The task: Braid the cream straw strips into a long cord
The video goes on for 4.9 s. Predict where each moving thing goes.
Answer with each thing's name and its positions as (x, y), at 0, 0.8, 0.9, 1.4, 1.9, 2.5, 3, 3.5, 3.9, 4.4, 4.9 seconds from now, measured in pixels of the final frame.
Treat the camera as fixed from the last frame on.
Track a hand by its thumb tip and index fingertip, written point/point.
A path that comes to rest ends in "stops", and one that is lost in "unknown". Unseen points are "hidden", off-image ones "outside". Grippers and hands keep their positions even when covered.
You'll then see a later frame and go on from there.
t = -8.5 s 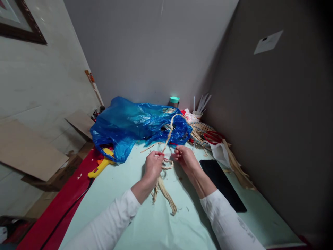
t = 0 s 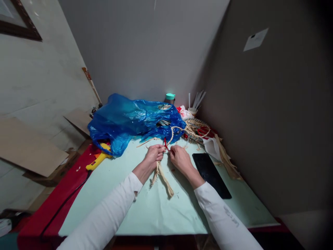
left hand: (166, 149)/(164, 149) (167, 151)/(169, 150) (167, 152)/(169, 150) (166, 156)/(167, 156) (164, 156)/(163, 160) (163, 156)/(162, 161) (172, 163)/(170, 169) (169, 156)/(169, 158) (168, 156)/(168, 159) (166, 158)/(166, 159) (163, 160)/(163, 164)
right hand: (171, 151)/(170, 155) (167, 152)/(164, 152) (166, 152)/(164, 152) (168, 155)/(166, 159) (166, 155)/(167, 163) (166, 155)/(169, 164) (166, 154)/(167, 160) (168, 158)/(167, 164) (167, 164)/(166, 164) (166, 155)/(164, 160) (165, 158)/(170, 167)

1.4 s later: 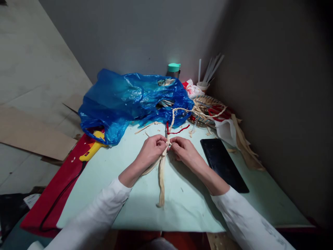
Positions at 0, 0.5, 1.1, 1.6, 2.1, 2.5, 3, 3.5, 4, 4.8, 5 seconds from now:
left hand: (169, 144)/(170, 144) (166, 144)/(165, 148) (165, 144)/(164, 150) (175, 153)/(174, 159) (172, 144)/(171, 146) (170, 145)/(171, 148) (169, 147)/(168, 148) (165, 150)/(165, 154) (172, 154)/(166, 166) (168, 150)/(167, 154) (168, 149)/(169, 152)
right hand: (170, 143)/(169, 147) (168, 143)/(170, 152) (168, 143)/(172, 153) (168, 143)/(169, 149) (170, 147)/(170, 154) (170, 153)/(168, 153) (168, 143)/(166, 149) (168, 147)/(173, 157) (167, 144)/(168, 151) (174, 153)/(173, 156) (169, 159)/(168, 158)

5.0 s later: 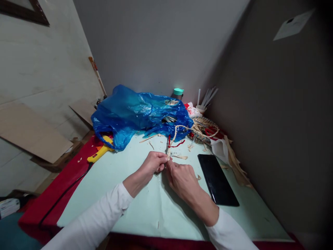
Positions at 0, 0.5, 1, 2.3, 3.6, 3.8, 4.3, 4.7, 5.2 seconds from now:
left hand: (170, 159)/(171, 162) (171, 160)/(170, 161) (168, 162)/(168, 166) (171, 162)/(171, 159) (172, 161)/(169, 160) (173, 163)/(171, 162) (169, 164)/(170, 170) (175, 173)/(179, 177) (179, 162)/(176, 165)
right hand: (170, 168)/(169, 168) (172, 155)/(169, 157) (171, 158)/(175, 169) (171, 162)/(169, 166) (169, 161)/(169, 166) (168, 160)/(172, 168) (171, 161)/(174, 174) (173, 161)/(171, 168) (173, 163)/(176, 174)

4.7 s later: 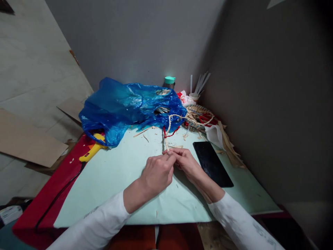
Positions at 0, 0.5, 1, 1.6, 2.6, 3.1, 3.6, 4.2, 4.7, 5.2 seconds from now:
braided cream straw cord: (169, 128) (169, 129) (168, 129) (168, 128) (169, 128) (169, 126) (168, 125) (171, 121) (158, 113) (162, 117)
wide cream straw strip: hidden hidden hidden hidden hidden (214, 107) (210, 108) (221, 16) (151, 63) (177, 140)
left hand: (170, 163)/(174, 167) (173, 152)/(171, 155) (170, 153)/(166, 159) (169, 149)/(167, 154) (171, 153)/(170, 158) (170, 155)/(170, 161) (169, 155)/(169, 162) (168, 156)/(170, 163) (166, 158)/(170, 163) (168, 157)/(165, 151)
right hand: (167, 151)/(166, 158) (168, 154)/(171, 164) (171, 156)/(175, 165) (224, 137)/(223, 139) unknown

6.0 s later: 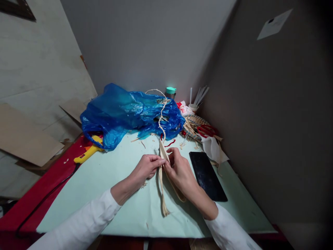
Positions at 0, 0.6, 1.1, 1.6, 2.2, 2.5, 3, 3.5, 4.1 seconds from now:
wide cream straw strip: (169, 169) (168, 181) (169, 182) (170, 178) stops
black smartphone: (207, 176) (204, 178) (222, 178) stops
left hand: (167, 160)/(163, 166) (163, 164)/(160, 167) (164, 166)/(162, 168) (167, 163)/(163, 167) (167, 166)/(170, 165) (166, 167)/(172, 163) (168, 166)/(173, 163) (168, 164)/(164, 168) (169, 166)/(171, 164)
right hand: (165, 162)/(165, 154) (194, 164)/(191, 161) (176, 163)/(177, 163) (165, 166)/(169, 166) (166, 167)/(167, 166) (167, 168)/(169, 170) (166, 167)/(169, 169) stops

